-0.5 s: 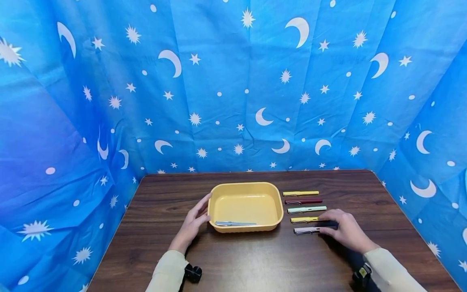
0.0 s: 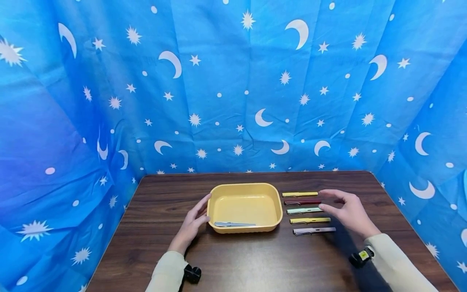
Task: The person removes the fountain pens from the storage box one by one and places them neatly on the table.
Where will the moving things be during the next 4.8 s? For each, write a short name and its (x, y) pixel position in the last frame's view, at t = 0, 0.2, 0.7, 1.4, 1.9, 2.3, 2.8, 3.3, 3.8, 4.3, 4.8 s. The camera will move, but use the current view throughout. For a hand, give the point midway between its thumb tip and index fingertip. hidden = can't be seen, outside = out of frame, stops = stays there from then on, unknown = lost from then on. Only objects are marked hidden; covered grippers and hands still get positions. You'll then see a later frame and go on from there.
light blue fountain pen: (236, 225) (236, 225) (236, 225) (236, 225) (236, 225) (234, 224) (235, 224) (236, 222) (236, 216) (241, 206) (253, 201)
right hand: (307, 198) (300, 189) (273, 181) (230, 196) (225, 215) (227, 222) (230, 221) (232, 221) (232, 214) (236, 204) (248, 201)

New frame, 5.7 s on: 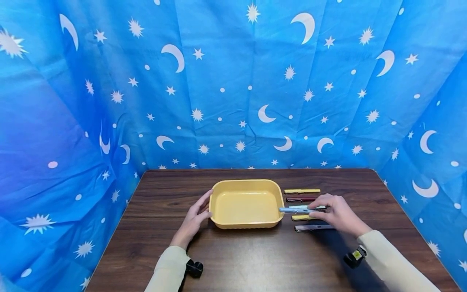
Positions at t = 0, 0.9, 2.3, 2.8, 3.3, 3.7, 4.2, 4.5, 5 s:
light blue fountain pen: (303, 210) (319, 237) (320, 238) (319, 240) (320, 239) (320, 239) (336, 237) stops
right hand: (296, 211) (313, 233) (313, 235) (313, 236) (313, 236) (313, 235) (311, 229) (299, 209) (254, 195)

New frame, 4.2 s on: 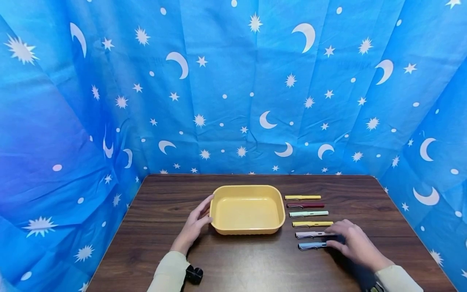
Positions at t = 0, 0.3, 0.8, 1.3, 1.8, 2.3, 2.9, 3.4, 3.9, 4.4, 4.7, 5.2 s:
light blue fountain pen: hidden hidden hidden hidden hidden hidden (244, 225) (243, 222) (244, 220) (248, 214) (253, 211) (266, 211)
right hand: (312, 234) (300, 215) (255, 200) (231, 213) (231, 224) (233, 222) (241, 222) (238, 221) (237, 217) (243, 212) (246, 208) (260, 210)

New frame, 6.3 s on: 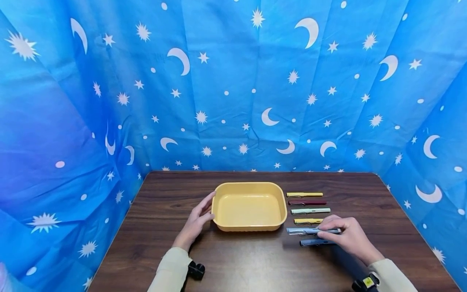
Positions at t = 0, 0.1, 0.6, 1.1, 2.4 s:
light blue fountain pen: (313, 231) (316, 234) (325, 247) (327, 254) (327, 254)
right hand: (305, 228) (307, 231) (317, 245) (319, 251) (319, 250)

